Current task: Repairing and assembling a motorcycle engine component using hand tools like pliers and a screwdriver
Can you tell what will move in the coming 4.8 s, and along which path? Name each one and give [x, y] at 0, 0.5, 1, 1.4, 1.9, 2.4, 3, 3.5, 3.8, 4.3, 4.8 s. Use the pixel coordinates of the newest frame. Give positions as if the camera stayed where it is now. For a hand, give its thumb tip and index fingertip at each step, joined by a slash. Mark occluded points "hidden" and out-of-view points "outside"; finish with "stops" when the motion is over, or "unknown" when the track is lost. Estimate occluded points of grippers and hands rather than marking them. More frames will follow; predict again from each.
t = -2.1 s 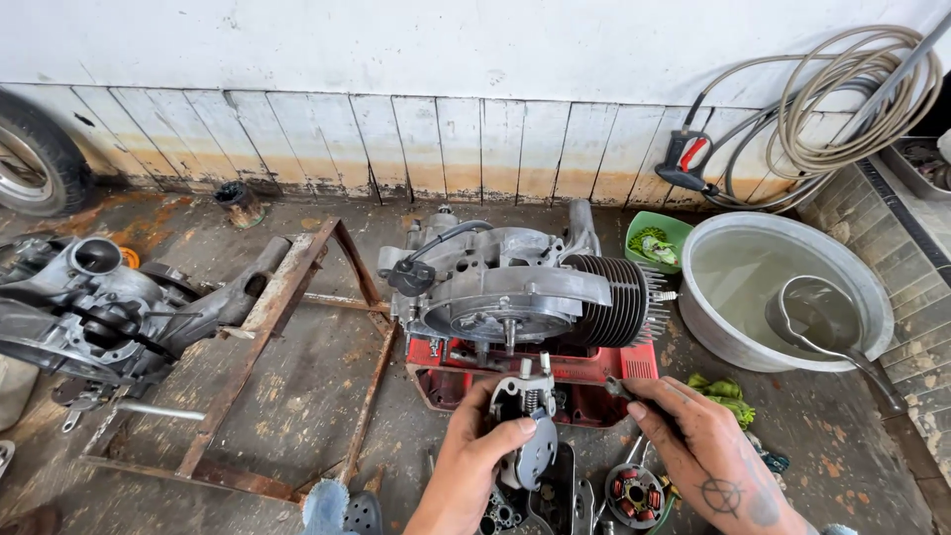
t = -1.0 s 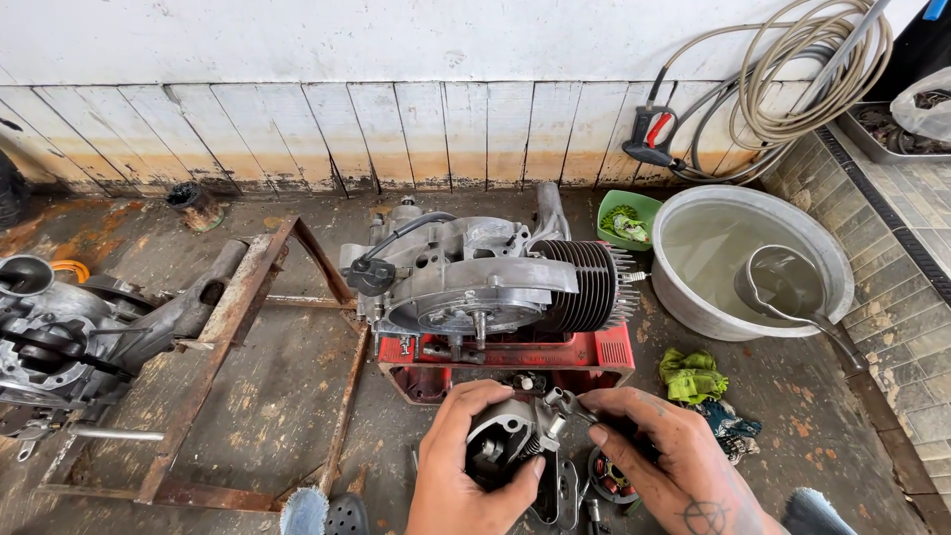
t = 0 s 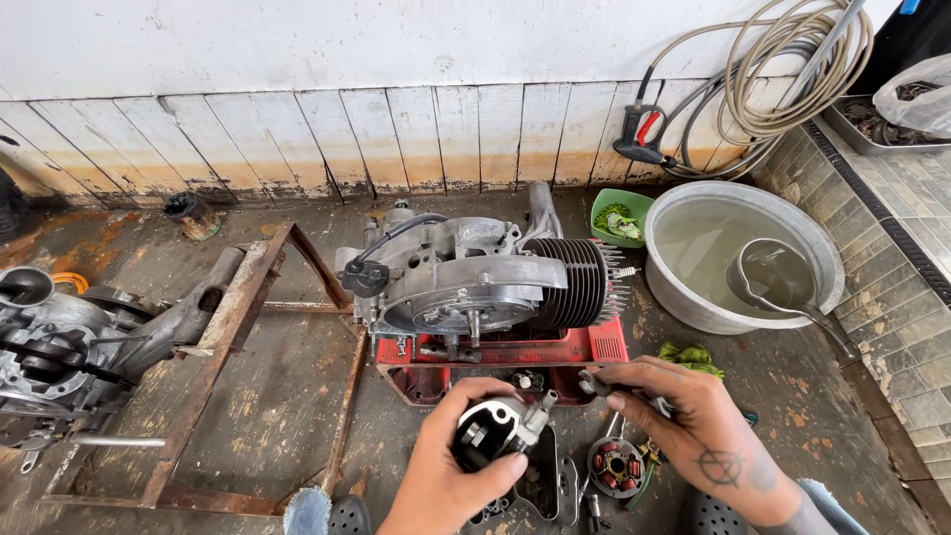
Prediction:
silver metal gear selector housing: [498, 431] [507, 431] [518, 442] [494, 434] [518, 437] [515, 467] [511, 442] [517, 457] [503, 464] [515, 452] [510, 474]
small steel wrench: [606, 389] [581, 416] [576, 424] [590, 399] [576, 435] [572, 424] [583, 435] [582, 427] [585, 412] [580, 445] [597, 377]
left hand: [514, 466]/[510, 394] [520, 459]/[507, 403] [528, 469]/[518, 416] [510, 463]/[488, 401] [519, 460]/[511, 421] [525, 504]/[523, 436] [520, 472]/[506, 417] [533, 489]/[521, 429] [517, 497]/[509, 425] [521, 476]/[513, 429] [522, 513]/[522, 441]
right hand: [614, 403]/[597, 377] [588, 445]/[577, 419] [583, 453]/[572, 421] [598, 426]/[591, 396] [574, 462]/[566, 434] [589, 442]/[567, 421] [580, 457]/[571, 430] [588, 450]/[574, 421] [597, 425]/[584, 397] [578, 471]/[569, 442] [588, 448]/[566, 419]

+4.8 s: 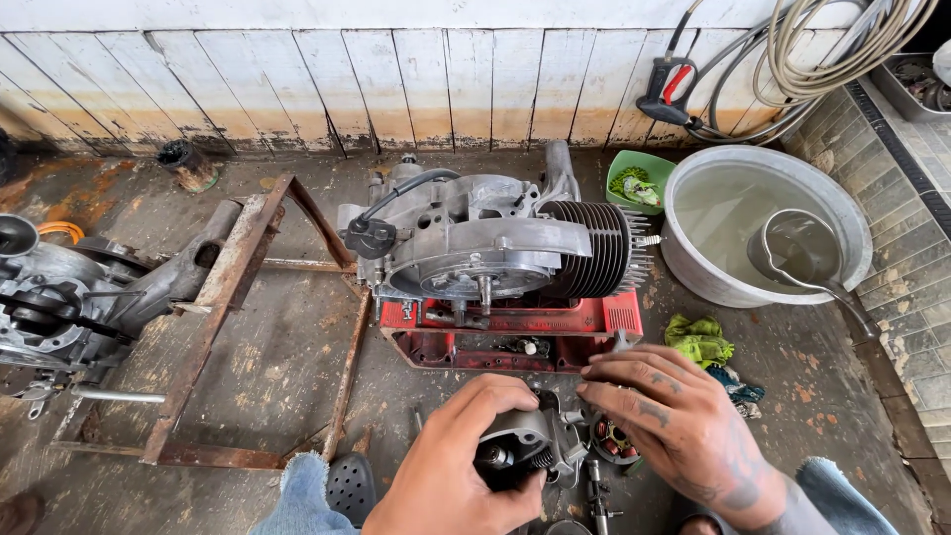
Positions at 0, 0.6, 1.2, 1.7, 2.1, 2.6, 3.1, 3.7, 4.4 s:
silver metal gear selector housing: [522, 443] [532, 421] [527, 449] [526, 427] [528, 436] [515, 429] [528, 426] [531, 433] [526, 425]
small steel wrench: [617, 348] [604, 414] [617, 341] [596, 418] [588, 405] [592, 413] [594, 419] [585, 406] [589, 416]
left hand: [532, 482]/[535, 410] [527, 439]/[532, 392] [534, 490]/[540, 419] [526, 448]/[525, 399] [536, 464]/[532, 404] [522, 454]/[518, 396] [529, 453]/[526, 401] [532, 460]/[532, 406] [520, 441]/[524, 393]
right hand: [603, 419]/[581, 389] [599, 438]/[593, 411] [609, 426]/[584, 392] [593, 442]/[587, 411] [595, 431]/[588, 396] [595, 438]/[589, 406] [592, 442]/[586, 412] [594, 427]/[586, 394] [584, 437]/[577, 414]

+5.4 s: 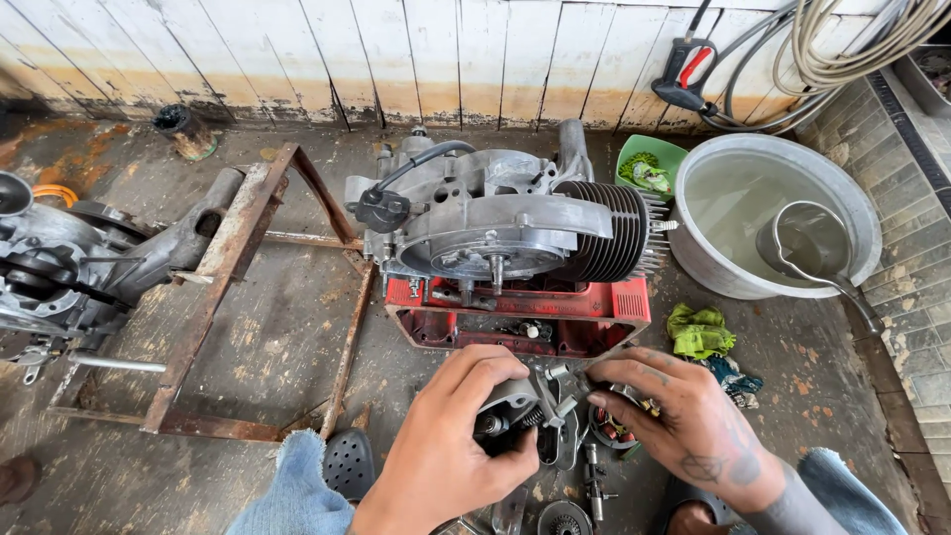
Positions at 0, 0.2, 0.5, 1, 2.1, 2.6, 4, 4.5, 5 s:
silver metal gear selector housing: [516, 407] [527, 403] [540, 405] [521, 428] [543, 420] [523, 432] [498, 430] [517, 400] [516, 421]
small steel wrench: [596, 388] [592, 395] [594, 396] [579, 397] [595, 405] [607, 353] [562, 391] [570, 385] [574, 377]
left hand: [529, 440]/[524, 376] [524, 422]/[527, 367] [530, 429]/[542, 380] [528, 467]/[535, 403] [531, 449]/[547, 399] [523, 454]/[532, 398] [504, 466]/[510, 396] [512, 422]/[521, 382] [527, 449]/[535, 395]
right hand: [599, 407]/[592, 377] [587, 419]/[584, 395] [588, 420]/[585, 395] [592, 416]/[583, 380] [591, 430]/[589, 397] [610, 375]/[612, 347] [571, 399]/[565, 368] [572, 408]/[567, 386] [598, 398]/[583, 362]

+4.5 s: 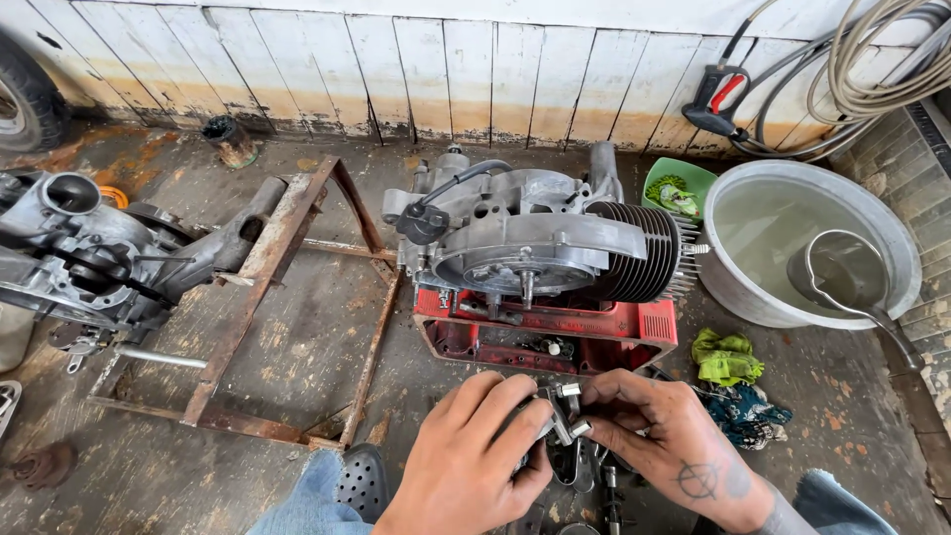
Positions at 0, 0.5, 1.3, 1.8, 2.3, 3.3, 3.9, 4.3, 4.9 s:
silver metal gear selector housing: [542, 421] [542, 442] [582, 406] [598, 416] [577, 434] [569, 432] [573, 439] [571, 445] [563, 445]
small steel wrench: [593, 409] [598, 401] [628, 404] [647, 412] [638, 407] [623, 425] [626, 412] [675, 358] [655, 373]
left hand: [536, 443]/[547, 403] [551, 471]/[562, 417] [577, 430]/[594, 392] [591, 440]/[610, 404] [589, 472]/[598, 419] [571, 458]/[597, 402] [578, 469]/[604, 414] [581, 478]/[605, 420] [574, 477]/[583, 413]
right hand: [595, 431]/[590, 410] [623, 423]/[608, 386] [626, 426]/[621, 406] [649, 436]/[641, 406] [657, 428]/[643, 396] [625, 450]/[620, 423] [637, 437]/[630, 396] [638, 430]/[629, 392] [660, 400]/[655, 376]

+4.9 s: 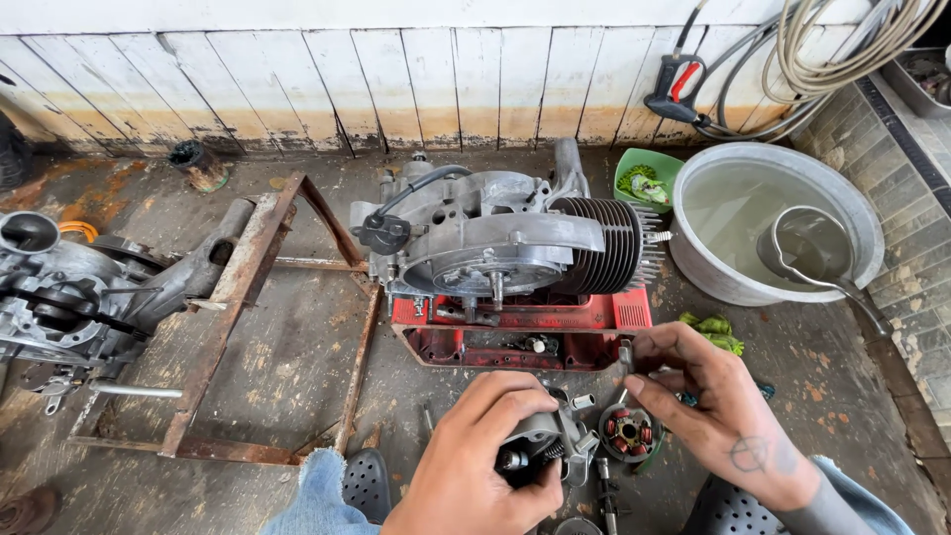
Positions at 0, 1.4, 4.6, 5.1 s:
silver metal gear selector housing: [536, 441] [545, 428] [354, 520] [387, 514]
small steel wrench: [627, 361] [604, 411] hidden hidden
left hand: [550, 472]/[553, 408] [553, 462]/[557, 387] [343, 497]/[355, 455] [375, 491]/[391, 453]
right hand: [634, 388]/[628, 364] [611, 434]/[606, 398] unknown

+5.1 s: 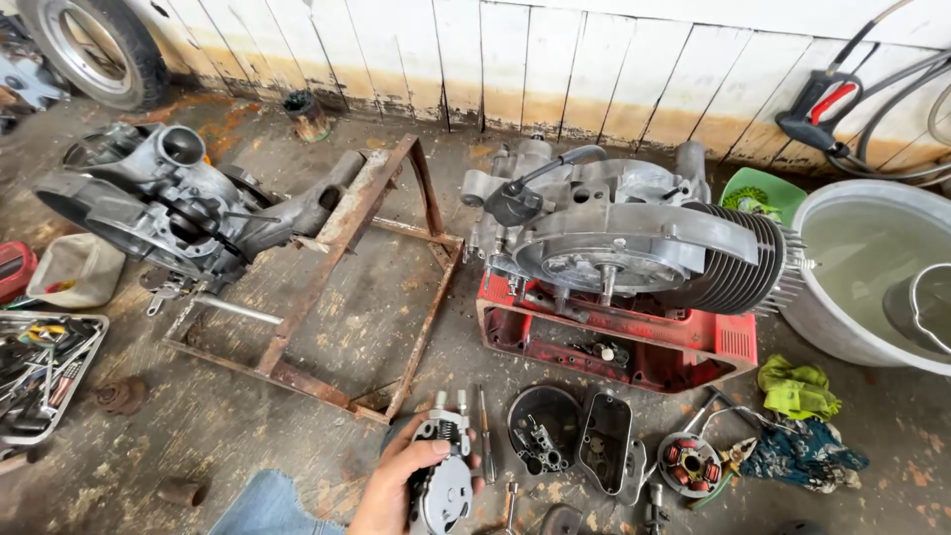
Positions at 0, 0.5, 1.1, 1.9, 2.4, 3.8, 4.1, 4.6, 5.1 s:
silver metal gear selector housing: [443, 473] [488, 480] [598, 428] [647, 379] [652, 421] [663, 478] [656, 480] [649, 478] [635, 475]
small steel wrench: hidden [742, 525] [720, 410] [697, 389] [744, 376] [710, 442] [704, 444] [714, 466] [773, 446]
left hand: [438, 448]/[454, 418] [501, 460]/[520, 412] [624, 463]/[626, 397] [655, 410]/[661, 344] [662, 448]/[675, 384] [658, 498]/[670, 438] [647, 502]/[672, 439] [645, 507]/[662, 442] [650, 504]/[646, 434]

